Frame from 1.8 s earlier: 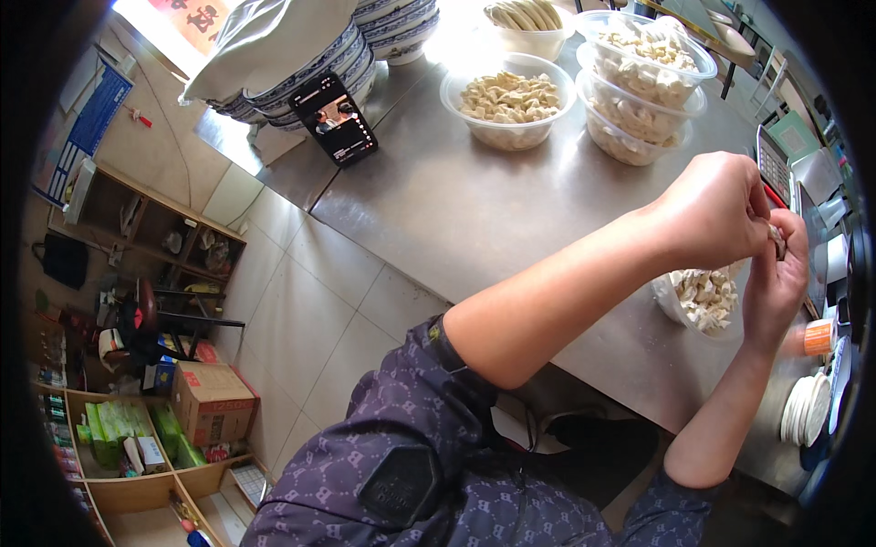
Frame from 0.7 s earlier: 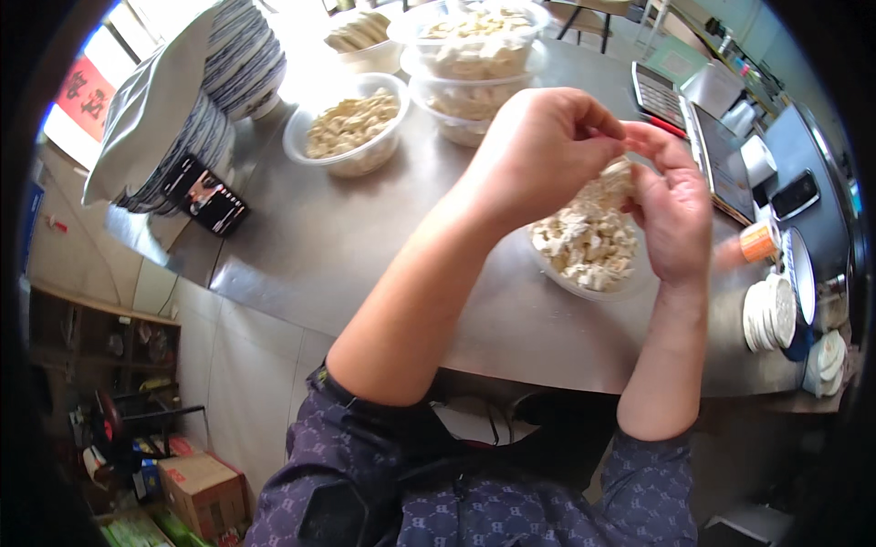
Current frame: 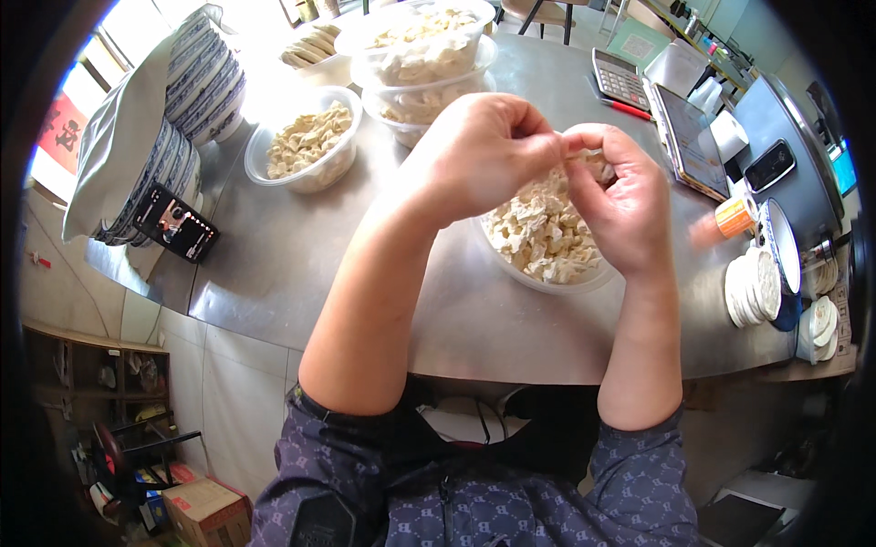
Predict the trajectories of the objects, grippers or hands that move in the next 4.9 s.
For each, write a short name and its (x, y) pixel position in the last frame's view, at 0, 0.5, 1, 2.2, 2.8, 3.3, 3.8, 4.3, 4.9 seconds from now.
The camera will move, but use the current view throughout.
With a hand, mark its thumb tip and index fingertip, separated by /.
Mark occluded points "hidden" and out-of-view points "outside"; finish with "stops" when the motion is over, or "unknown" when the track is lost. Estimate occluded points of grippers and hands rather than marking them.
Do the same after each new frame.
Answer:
pale flatbread: (555, 163) (551, 155) (565, 159) (587, 179) (610, 142) (588, 94) (632, 110) (598, 163) (536, 201)
left hand: (557, 142)/(537, 153) (528, 153)/(515, 130) (547, 172)/(526, 153) (602, 149)/(564, 142) (634, 149)/(551, 107) (573, 79)/(523, 91) (610, 108)/(583, 132) (567, 69)/(593, 126) (572, 113)/(552, 114)
right hand: (570, 164)/(563, 145) (579, 158)/(578, 127) (565, 155)/(563, 136) (609, 92)/(604, 118) (663, 104)/(655, 107) (615, 106)/(583, 89) (660, 124)/(616, 118) (654, 111)/(585, 98) (600, 119)/(576, 105)

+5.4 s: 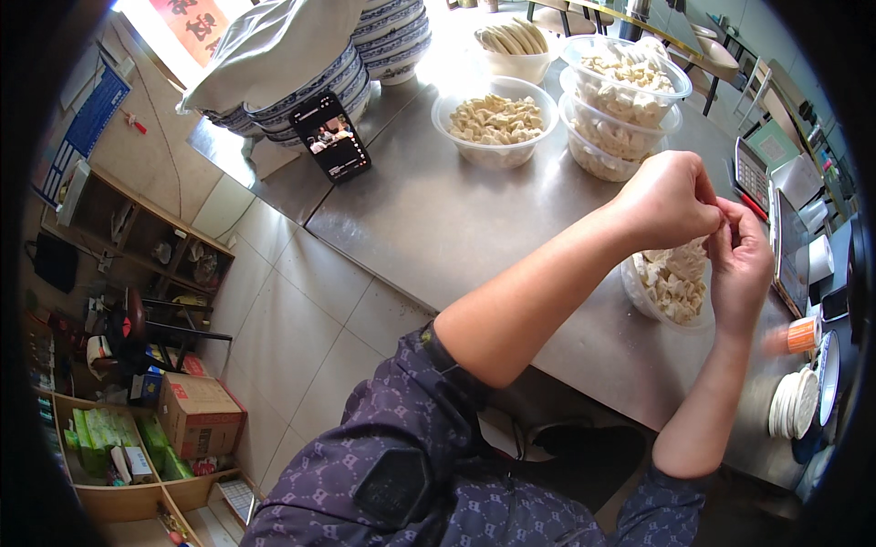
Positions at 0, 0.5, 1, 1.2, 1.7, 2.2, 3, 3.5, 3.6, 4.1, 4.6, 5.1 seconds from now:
left hand: (711, 218)/(696, 205) (725, 211)/(711, 209) (719, 214)/(707, 203) (714, 216)/(704, 200) (710, 243)/(701, 230) (721, 223)/(709, 215) (705, 234)/(688, 209) (722, 209)/(717, 204) (717, 217)/(711, 206) (714, 220)/(706, 205) (717, 216)/(713, 208) (710, 233)/(703, 223)
right hand: (716, 214)/(712, 201) (726, 206)/(717, 195) (723, 212)/(720, 210) (724, 212)/(715, 203) (720, 220)/(720, 211) (721, 217)/(717, 205) (702, 227)/(709, 224) (722, 206)/(714, 198) (719, 207)/(715, 202) (724, 216)/(718, 201) (733, 215)/(732, 201) (725, 220)/(731, 212)

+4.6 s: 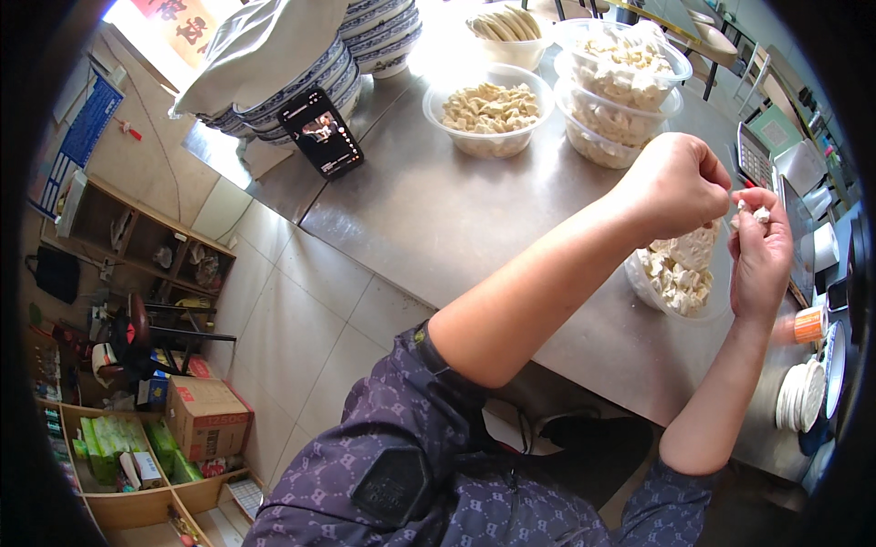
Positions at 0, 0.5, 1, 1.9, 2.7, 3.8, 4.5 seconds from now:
pale flatbread: (695, 246) (695, 246) (697, 200) (683, 188) hidden hidden hidden
small torn piece of flatbread: hidden hidden hidden (772, 214) (757, 195) (731, 210) (750, 208)
left hand: (722, 203)/(717, 194) (715, 221)/(708, 210) (682, 202)/(668, 176) (767, 222)/(739, 219) (741, 184)/(712, 193) (724, 216)/(701, 207) (732, 213)/(722, 194)
right hand: (738, 201)/(736, 187) (731, 207)/(736, 198) (702, 210)/(714, 180) (779, 232)/(755, 217) (748, 198)/(736, 194) (744, 218)/(741, 208) (757, 203)/(748, 195)

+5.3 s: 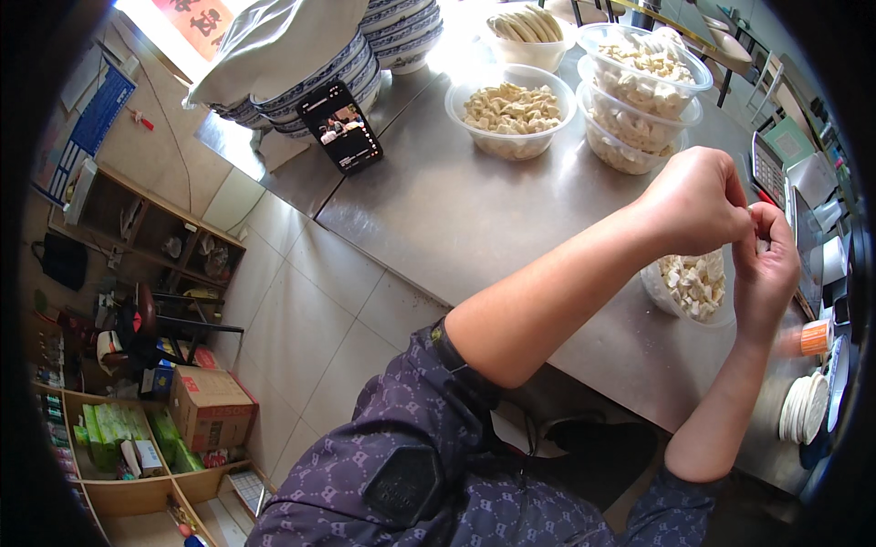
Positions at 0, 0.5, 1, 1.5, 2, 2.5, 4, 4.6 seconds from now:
small torn piece of flatbread: (755, 217) (749, 216) (740, 195) hidden hidden hidden (763, 212) (760, 211)
left hand: (737, 220)/(727, 211) (738, 225)/(729, 207) (753, 204)/(745, 193) (737, 221)/(728, 211) (747, 234)/(739, 216) (745, 219)/(735, 204) (750, 217)/(741, 201) (756, 241)/(751, 220)
right hand: (743, 219)/(745, 210) (750, 212)/(742, 206) (762, 206)/(751, 189) (738, 211)/(742, 206) (764, 210)/(757, 201) (748, 211)/(750, 200) (755, 211)/(756, 194) (774, 215)/(759, 197)

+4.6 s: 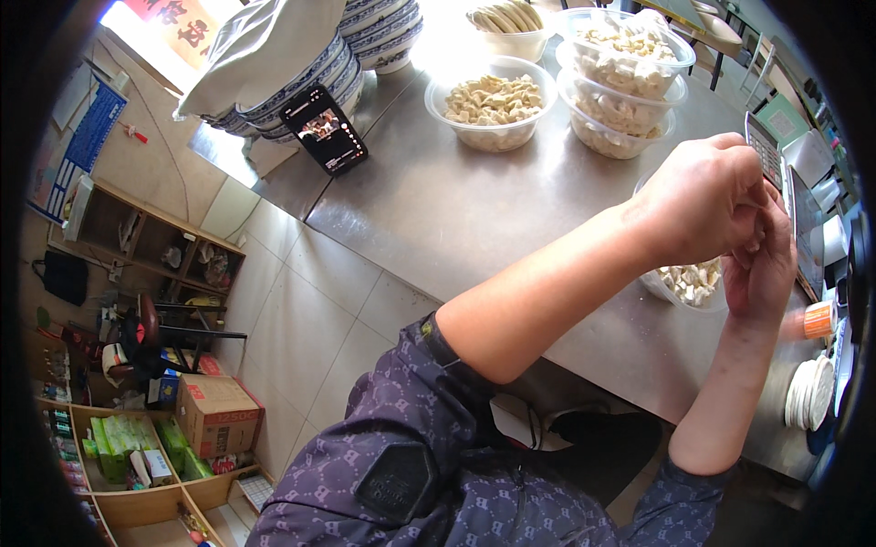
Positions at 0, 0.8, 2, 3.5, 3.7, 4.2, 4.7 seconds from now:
left hand: (749, 221)/(743, 199) (737, 186)/(726, 173) (715, 200)/(706, 197) (732, 217)/(733, 181) (717, 214)/(702, 205) (716, 210)/(705, 205) (722, 199)/(715, 195)
right hand: (768, 194)/(751, 175) (748, 188)/(746, 172) (743, 196)/(748, 184) (743, 199)/(742, 185) (741, 202)/(738, 195) (737, 194)/(731, 186) (751, 187)/(743, 178)

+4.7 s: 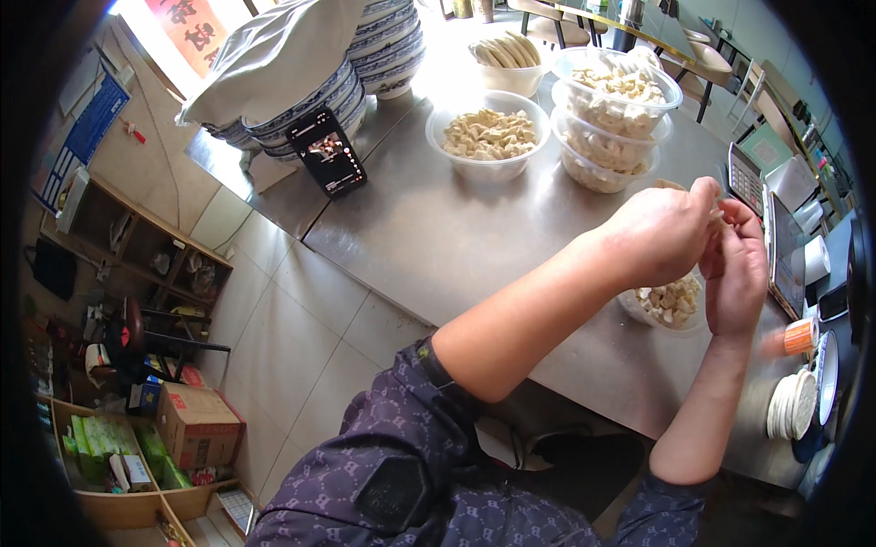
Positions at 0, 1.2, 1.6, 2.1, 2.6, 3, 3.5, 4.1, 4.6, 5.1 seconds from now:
pale flatbread: (668, 187) (668, 187) (668, 187) (668, 187) (668, 187) (668, 187) (668, 187) (668, 187) (678, 221) (721, 217)
thin strip of flatbread: (717, 212) (724, 228) (722, 227) (723, 226) (718, 210) (726, 230) (725, 218) (733, 223) hidden hidden
left hand: (701, 231)/(694, 226) (714, 231)/(698, 218) (709, 211)/(703, 199) (712, 224)/(699, 216) (714, 212)/(707, 203) (708, 222)/(699, 212) (711, 214)/(708, 208) (707, 209)/(699, 198) (665, 213)/(660, 182) (708, 214)/(695, 167)
right hand: (729, 218)/(722, 210) (714, 221)/(716, 216) (724, 224)/(725, 209) (712, 227)/(712, 224) (729, 226)/(720, 205) (711, 222)/(715, 217) (723, 220)/(718, 200) (731, 226)/(729, 202) (694, 228)/(693, 204) (746, 219)/(742, 201)

